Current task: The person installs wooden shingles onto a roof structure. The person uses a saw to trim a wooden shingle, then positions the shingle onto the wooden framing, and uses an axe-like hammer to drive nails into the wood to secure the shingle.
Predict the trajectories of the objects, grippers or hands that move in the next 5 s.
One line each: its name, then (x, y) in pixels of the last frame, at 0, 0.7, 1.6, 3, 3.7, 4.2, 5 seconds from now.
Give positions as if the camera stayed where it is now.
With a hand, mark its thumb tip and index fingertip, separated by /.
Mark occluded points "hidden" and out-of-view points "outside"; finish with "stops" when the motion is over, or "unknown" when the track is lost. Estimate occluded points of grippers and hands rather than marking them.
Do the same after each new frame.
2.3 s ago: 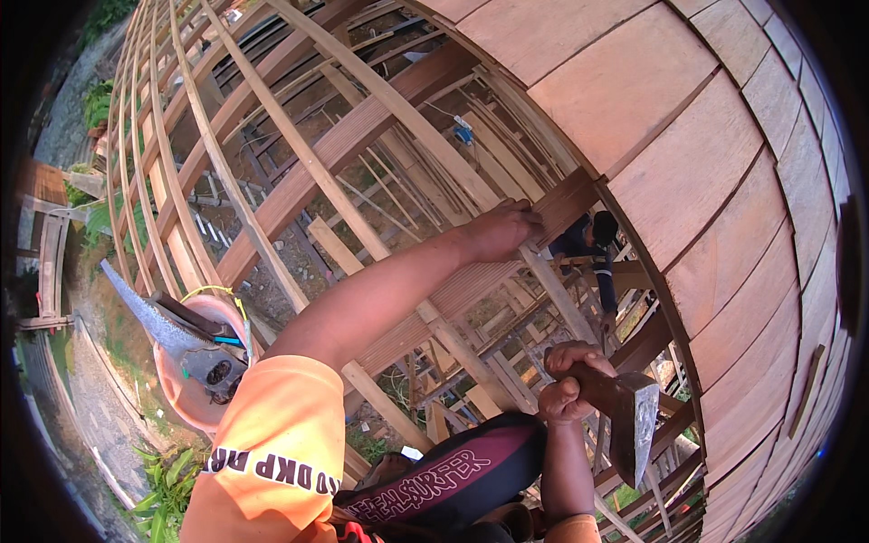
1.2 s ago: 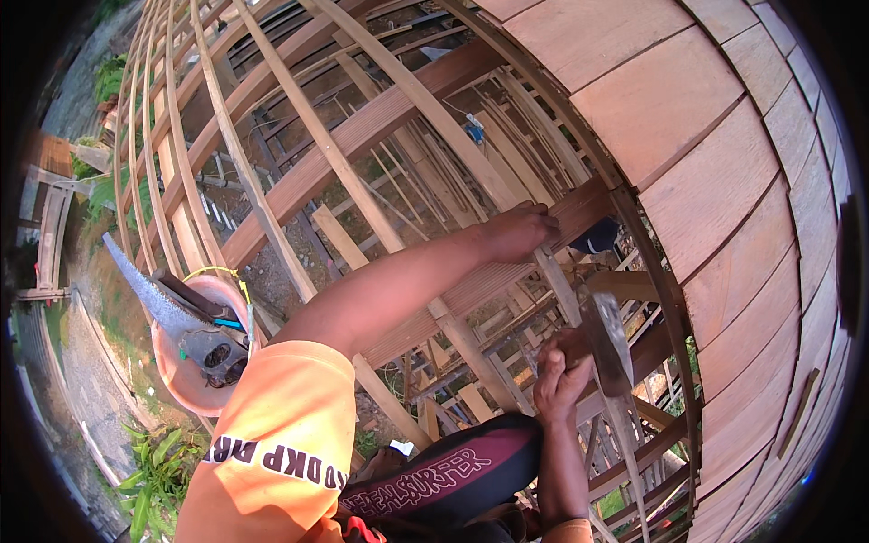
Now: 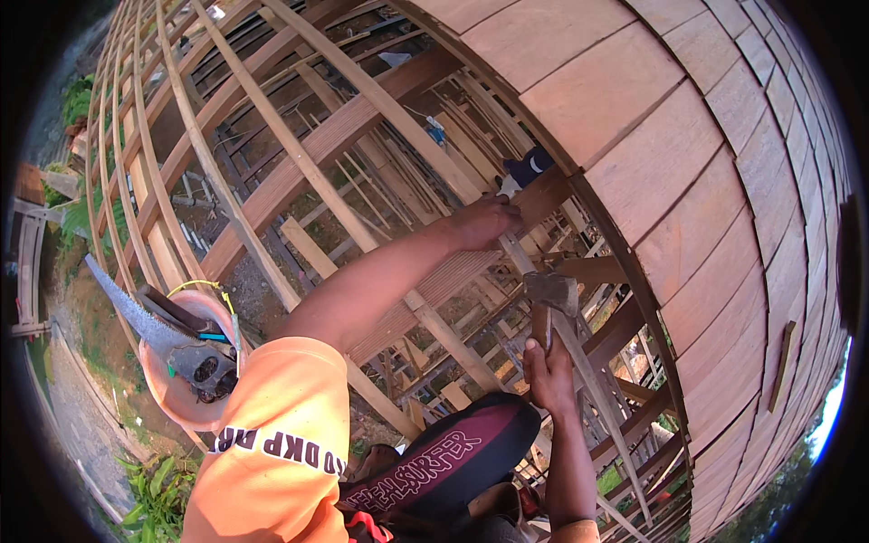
axe-like hammer with wooden handle: (547, 304) (607, 431) (550, 300) (627, 415) (558, 274) (565, 349) (794, 332)
notched wooden spacer stick: (781, 367) (781, 367) (781, 367) (781, 367) (781, 367) (781, 367) (790, 342)
left hand: (498, 243)/(516, 231) (520, 286)/(524, 252) unknown
right hand: (529, 343)/(534, 344) (592, 437)/(591, 438) (530, 329)/(528, 323) (565, 368)/(571, 342) (523, 307)/(531, 318) (548, 384)/(566, 380) (780, 355)/(795, 341)

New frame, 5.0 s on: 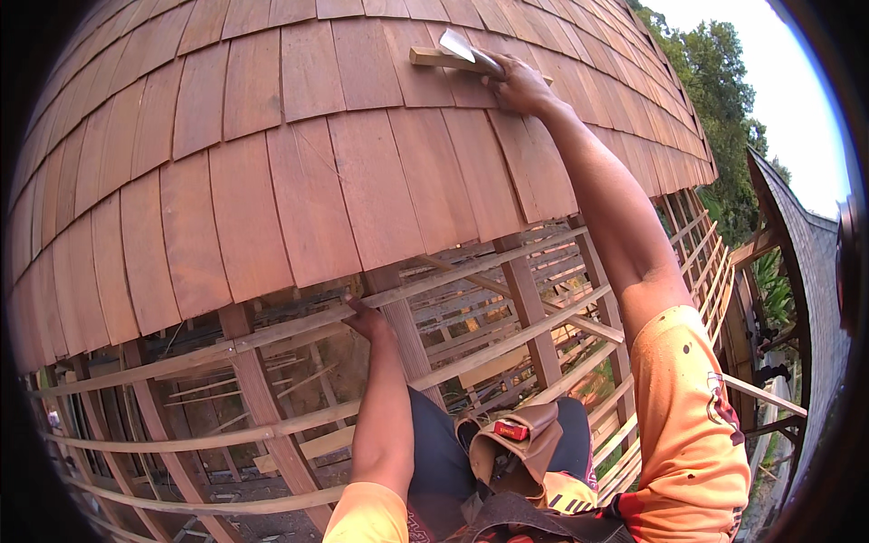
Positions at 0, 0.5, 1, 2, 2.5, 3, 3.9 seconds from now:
axe-like hammer with wooden handle: (468, 53) (662, 288) (545, 238) hidden hidden hidden (404, 224)
notched wooden spacer stick: (468, 64) (606, 273) (533, 287) (505, 258) (506, 257) (495, 251) (423, 276)
left hand: (346, 294)/(340, 301) (341, 296)/(345, 307) (319, 296)/(329, 308) (328, 299)/(328, 318) (329, 306)/(326, 315) (339, 300)/(342, 317) (339, 300)/(334, 311)
right hand: (485, 78)/(482, 53) (613, 298)/(609, 267) (524, 268)/(518, 277) (474, 219)/(480, 211) (486, 220)/(486, 214) (484, 220)/(487, 208) (407, 250)/(417, 236)

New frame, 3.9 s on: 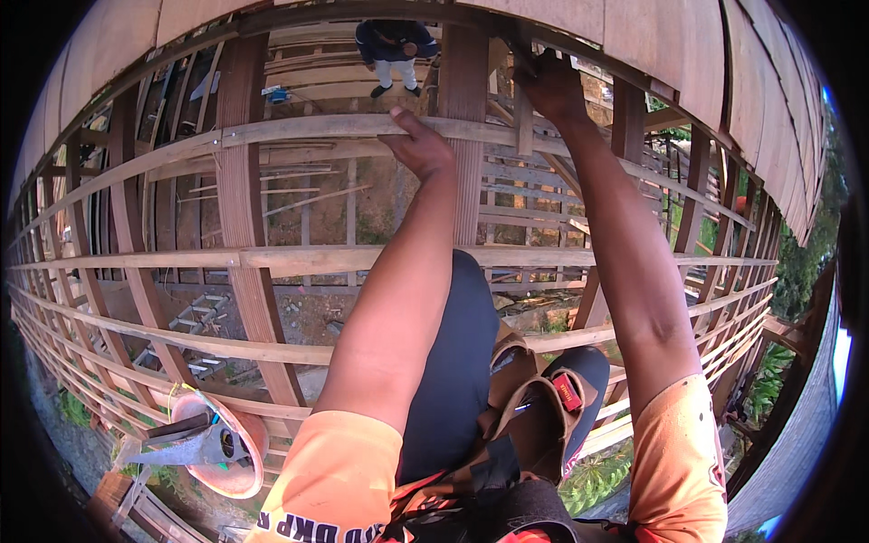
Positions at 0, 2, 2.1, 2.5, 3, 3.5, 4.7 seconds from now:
axe-like hammer with wooden handle: (519, 43) (590, 377) (568, 348) (611, 361) (609, 279) (532, 69) (518, 241)
notched wooden spacer stick: (523, 115) (530, 128) (530, 128) (530, 128) (530, 128) (522, 118) (518, 240)
left hand: (391, 106)/(380, 121) (287, 428)/(275, 404) (181, 356)/(194, 356) (392, 126)/(386, 132) (456, 86)/(452, 88) (453, 99)/(449, 98) (475, 122)/(467, 116)
right hand: (511, 76)/(528, 66) (549, 390)/(549, 382) (550, 378)/(549, 370) (593, 388)/(599, 375) (600, 313)/(610, 303) (512, 77)/(532, 63) (507, 267)/(517, 261)

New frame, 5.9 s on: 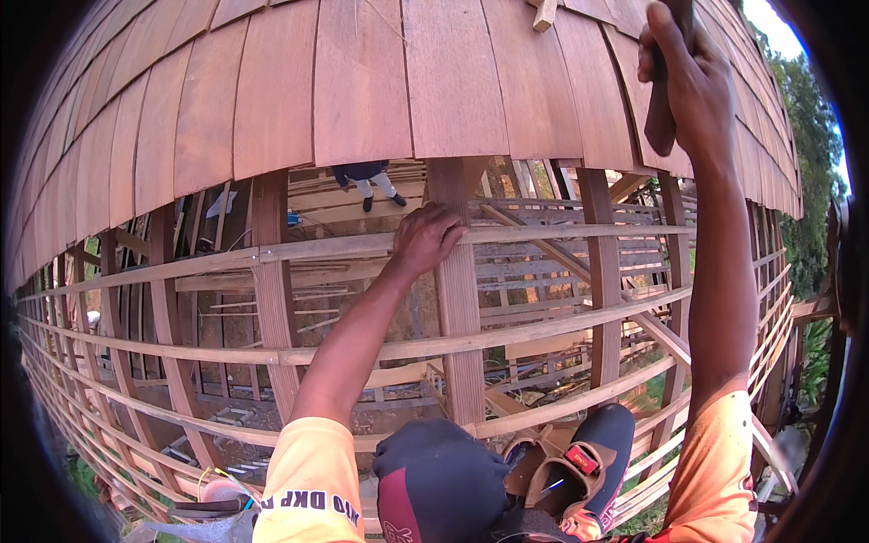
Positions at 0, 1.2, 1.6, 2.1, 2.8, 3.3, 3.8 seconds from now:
axe-like hammer with wooden handle: (668, 68) (515, 232) (480, 238) (520, 227) (595, 252) (487, 239) (506, 238)
left hand: (464, 230)/(454, 224) (453, 234)/(448, 227) (422, 201)/(425, 195) (424, 207)/(423, 198) (431, 205)/(430, 197) (436, 200)/(437, 195) (433, 196)/(435, 195)
right hand: (647, 19)/(643, 22) (506, 280)/(515, 250) (490, 285)/(497, 262) (503, 282)/(508, 260) (543, 275)/(533, 253) (500, 274)/(504, 269) (499, 277)/(508, 267)

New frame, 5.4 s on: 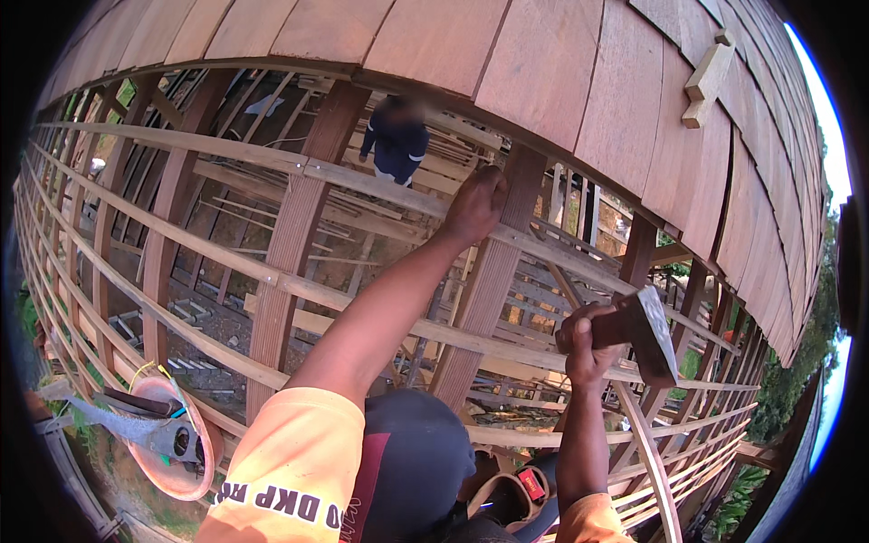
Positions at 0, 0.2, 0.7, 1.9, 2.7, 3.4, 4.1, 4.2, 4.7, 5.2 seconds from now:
axe-like hammer with wooden handle: (638, 330) (546, 267) (526, 277) hidden (690, 84) (684, 372) (658, 240) stops
notched wooden spacer stick: (707, 79) (707, 79) (707, 79) (707, 79) (708, 135) (662, 361) (657, 292) (656, 293) (654, 301) hidden
left hand: (499, 187)/(500, 186) (514, 195)/(516, 194) (508, 191)/(508, 190) (513, 209)/(494, 207) (499, 211)/(474, 202) (495, 175)/(470, 165) (502, 187)/(481, 180) (494, 180)/(473, 177) (600, 363)/(596, 345) (488, 481)/(481, 481)
right hand: (585, 321)/(585, 326) (530, 302)/(537, 316) (520, 320)/(534, 325) (751, 501)/(754, 490) (690, 121)/(697, 116) (672, 377)/(660, 362) (660, 259)/(668, 256) (661, 259)/(668, 256) (661, 263)/(666, 261) (657, 262)/(660, 260)

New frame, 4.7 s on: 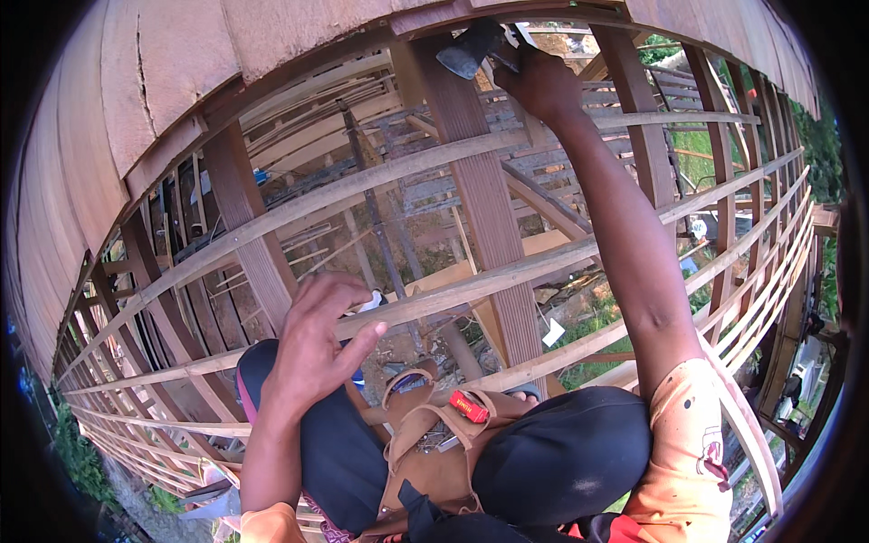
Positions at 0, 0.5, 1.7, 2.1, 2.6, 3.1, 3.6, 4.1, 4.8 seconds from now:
axe-like hammer with wooden handle: (478, 49) (472, 52) (474, 56) (473, 58) (473, 57) (483, 65) (466, 74) (575, 69) (534, 319)
notched wooden spacer stick: (532, 125) hidden hidden hidden hidden (530, 123) (526, 110) (522, 95) (522, 95)
left hand: (379, 322)/(364, 298) (429, 450)/(426, 450) (438, 438)/(434, 436) (432, 443)/(430, 438) (438, 457)/(444, 454) (447, 137)/(424, 134) (429, 131)/(413, 141) (413, 81)/(402, 100) (407, 241)/(417, 240)
right hand: (498, 70)/(517, 59) (490, 73)/(507, 66) (484, 78)/(513, 72) (485, 77)/(513, 68) (492, 77)/(515, 69) (499, 78)/(521, 70) (492, 84)/(520, 77) (568, 73)/(582, 77) (550, 339)/(558, 306)

